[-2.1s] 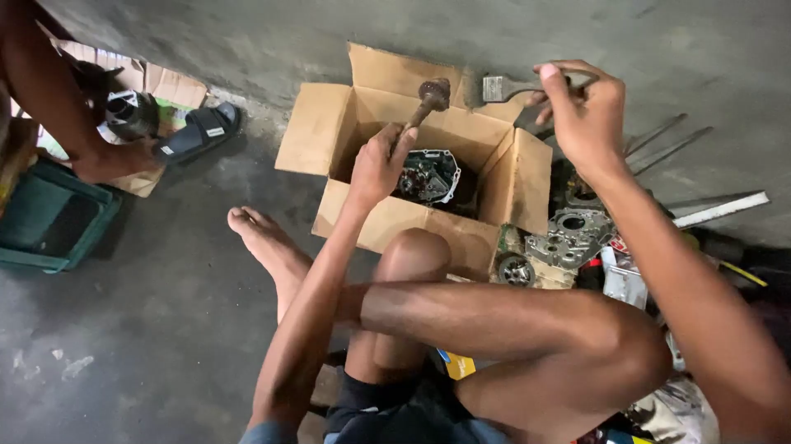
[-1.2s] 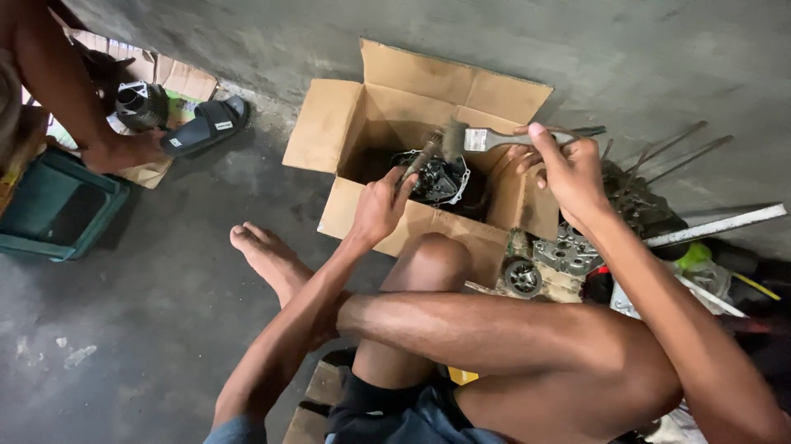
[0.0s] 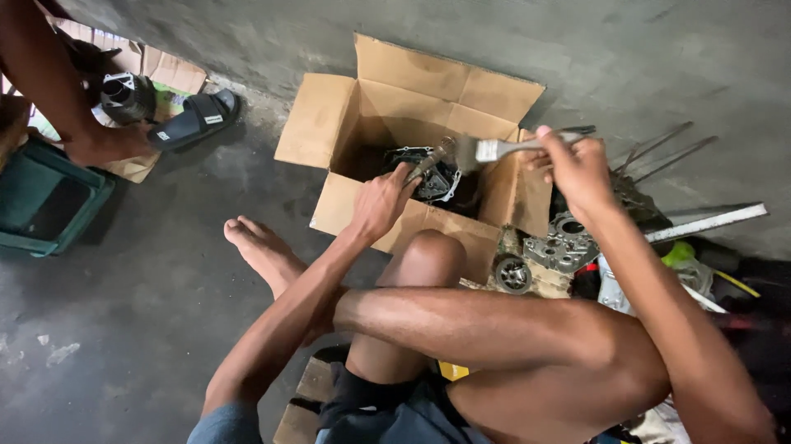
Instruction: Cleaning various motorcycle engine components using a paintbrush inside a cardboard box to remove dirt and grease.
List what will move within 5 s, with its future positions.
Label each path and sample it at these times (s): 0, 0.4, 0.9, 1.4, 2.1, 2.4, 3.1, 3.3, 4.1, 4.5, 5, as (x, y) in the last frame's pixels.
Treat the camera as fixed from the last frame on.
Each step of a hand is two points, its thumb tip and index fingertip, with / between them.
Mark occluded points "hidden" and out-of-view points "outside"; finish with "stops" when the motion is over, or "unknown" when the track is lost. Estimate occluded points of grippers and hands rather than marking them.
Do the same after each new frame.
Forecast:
metal shaft with gear: (426, 164) (428, 167) (430, 166) (432, 169) (435, 173) (433, 172) (429, 175) (426, 167) (395, 133) (379, 117) (399, 129)
paintbrush: (513, 148) (510, 142) (516, 146) (525, 148) (517, 152) (517, 153) (538, 142) (527, 151) (496, 179) (496, 184) (492, 195)
left hand: (416, 183)/(409, 176) (414, 186)/(411, 174) (417, 183)/(411, 175) (419, 189)/(413, 177) (413, 192)/(415, 180) (410, 193)/(412, 181) (411, 191)/(411, 179) (415, 186)/(412, 178) (395, 149)/(403, 165) (380, 136)/(393, 147) (350, 132)/(407, 151)
right hand: (538, 130)/(533, 146) (540, 127)/(532, 146) (544, 128)/(533, 145) (537, 132)/(538, 158) (531, 130)/(530, 157) (535, 129)/(529, 159) (532, 145)/(537, 161) (527, 144)/(525, 160) (500, 185)/(498, 184) (503, 187)/(506, 179) (501, 197)/(500, 191)

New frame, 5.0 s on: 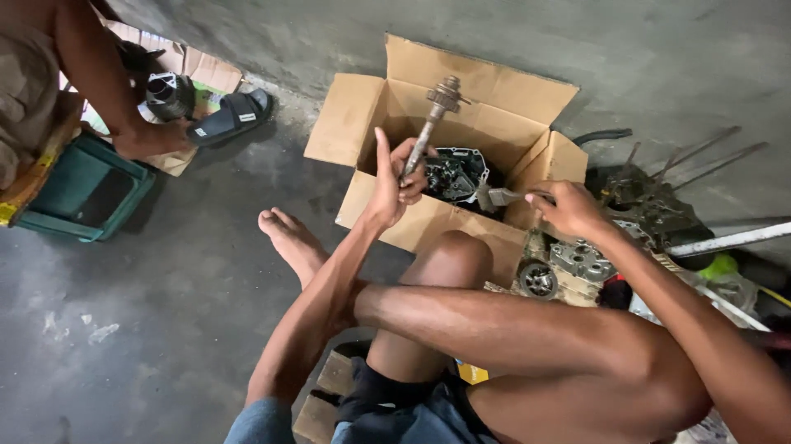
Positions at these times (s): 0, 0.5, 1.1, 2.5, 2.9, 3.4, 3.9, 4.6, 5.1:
metal shaft with gear: (428, 128) (430, 149) (431, 172) (434, 157) (443, 163) (432, 152) (446, 172) stops
paintbrush: (519, 197) (523, 198) (527, 200) (528, 172) (526, 150) (517, 175) (535, 183) (523, 181) (528, 173)
left hand: (379, 130)/(434, 151) (340, 141)/(438, 174) (358, 154)/(434, 200) (431, 165)/(423, 183) (443, 169)/(438, 184) (428, 164)/(421, 176) (441, 185)/(433, 181) stops
right hand: (528, 200)/(527, 193) (533, 203)/(534, 195) (537, 198)/(538, 190) (531, 176)/(541, 198) (538, 157)/(535, 175) (516, 179)/(528, 200) (529, 184)/(549, 196) (525, 181)/(538, 211) (534, 177)/(546, 210)

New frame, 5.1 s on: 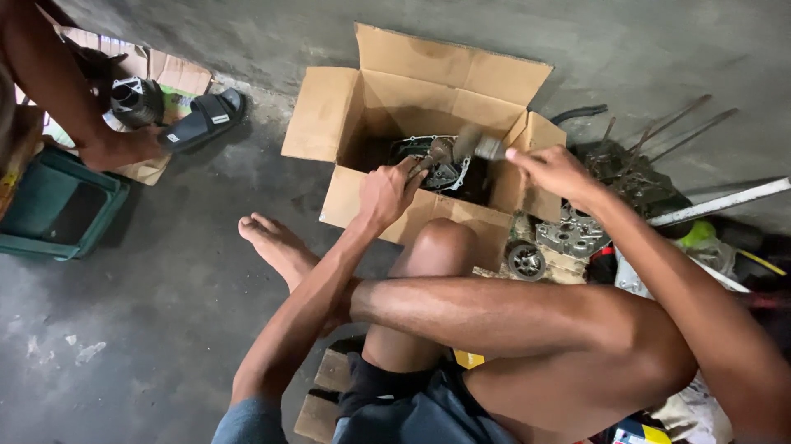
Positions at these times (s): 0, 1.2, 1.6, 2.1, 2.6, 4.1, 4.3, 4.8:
metal shaft with gear: (426, 163) (426, 162) (429, 164) (433, 166) (436, 174) (440, 180) stops
paintbrush: (507, 154) (508, 148) (504, 171) (522, 150) (519, 162) (518, 167) (515, 162) (523, 169)
left hand: (421, 176)/(414, 170) (419, 176)/(413, 169) (416, 178)/(413, 168) (419, 178)/(413, 170) (422, 184)/(416, 177) (425, 190)/(423, 181) stops
right hand: (512, 158)/(526, 190) (513, 152)/(526, 181) (506, 170)/(520, 188) (523, 154)/(539, 174) (525, 163)/(544, 163) (518, 168)/(539, 176) (519, 167)/(534, 184) (525, 172)/(552, 187)

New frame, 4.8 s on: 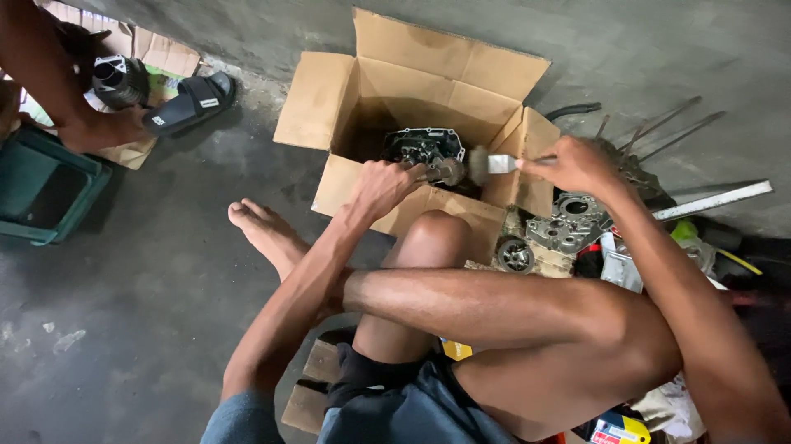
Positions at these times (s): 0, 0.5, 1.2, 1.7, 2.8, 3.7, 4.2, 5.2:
metal shaft with gear: (434, 174) (433, 173) (434, 174) (432, 176) (434, 174) (441, 145) (432, 156) (460, 215)
paintbrush: (518, 164) (522, 158) (519, 164) (505, 160) (512, 161) (533, 153) (528, 157) (525, 172)
left hand: (418, 184)/(417, 173) (420, 184)/(419, 173) (416, 184)/(420, 172) (419, 186)/(423, 171) (421, 185)/(424, 172) (417, 161)/(420, 144) (410, 164)/(418, 144) (431, 192)/(444, 188)
right hand: (520, 167)/(546, 182) (519, 162)/(547, 172) (514, 169)/(537, 170) (504, 161)/(525, 181) (519, 165)/(538, 185) (534, 158)/(554, 162) (534, 166)/(549, 179) (524, 174)/(544, 194)

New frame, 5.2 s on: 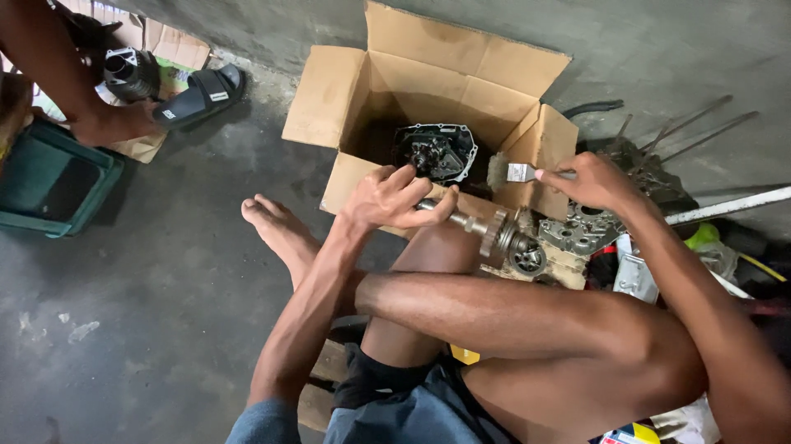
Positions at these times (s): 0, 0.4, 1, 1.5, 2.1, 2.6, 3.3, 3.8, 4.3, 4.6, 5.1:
metal shaft with gear: (470, 223) (467, 244) (467, 225) (426, 120) (423, 140) (403, 147) (401, 166) (401, 167) (419, 147) (436, 157) (444, 163)
paintbrush: (539, 174) (538, 177) (537, 176) (542, 166) (530, 140) (523, 148) (521, 155) (511, 172) (516, 168) (506, 162) (512, 160)
left hand: (439, 198)/(453, 194) (435, 209)/(452, 209) (424, 189)/(441, 196) (418, 145)/(404, 145) (422, 151)/(417, 169) (406, 150)/(405, 167) (401, 169)/(403, 184) (398, 163)/(405, 181) (419, 149)/(410, 177) (433, 161)/(414, 182) (437, 168)/(413, 188)
right hand: (538, 176)/(559, 197) (540, 178)/(562, 199) (537, 180)/(558, 201) (543, 171)/(559, 186) (547, 163)/(557, 156) (531, 174)/(539, 161) (531, 178)/(537, 167) (516, 176)/(529, 179) (517, 176)/(534, 178) (510, 164)/(534, 180) (516, 164)/(545, 174)

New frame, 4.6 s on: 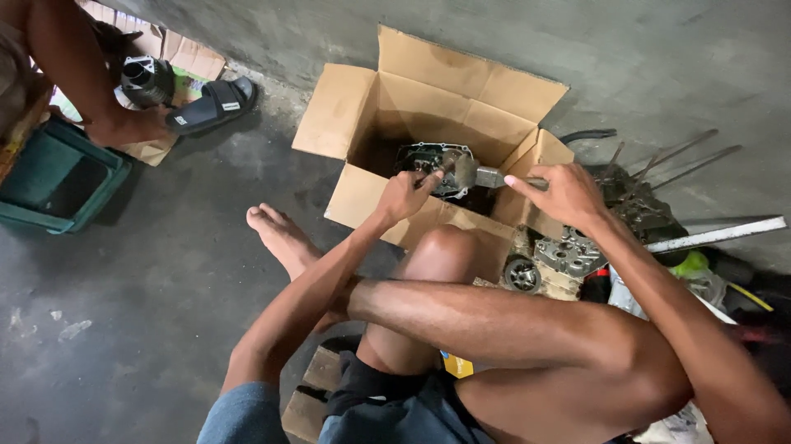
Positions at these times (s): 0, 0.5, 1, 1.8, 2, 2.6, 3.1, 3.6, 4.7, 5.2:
metal shaft with gear: (440, 173) (448, 178) (447, 174) (442, 178) (442, 176) (454, 175) (455, 179) (456, 179) (448, 171) (446, 171)
paintbrush: (507, 180) (513, 178) (517, 175) (505, 185) (504, 187) (509, 201) (503, 196) (503, 192) (506, 186) (507, 184)
left hand: (437, 175)/(418, 195) (441, 182)/(417, 200) (438, 179)/(417, 199) (440, 186)/(425, 179) (435, 187)/(423, 178) (439, 187)/(432, 175) (440, 191)/(432, 181) (443, 190)/(435, 177) (439, 182)/(425, 175) (438, 180)/(426, 171)
right hand: (511, 182)/(533, 198) (517, 182)/(543, 193) (519, 177)/(541, 193) (507, 188)/(544, 199) (506, 188)/(540, 203) (509, 206)/(548, 214) (507, 205)/(533, 203) (510, 198)/(535, 206) (514, 188)/(541, 202) (514, 182)/(544, 200)

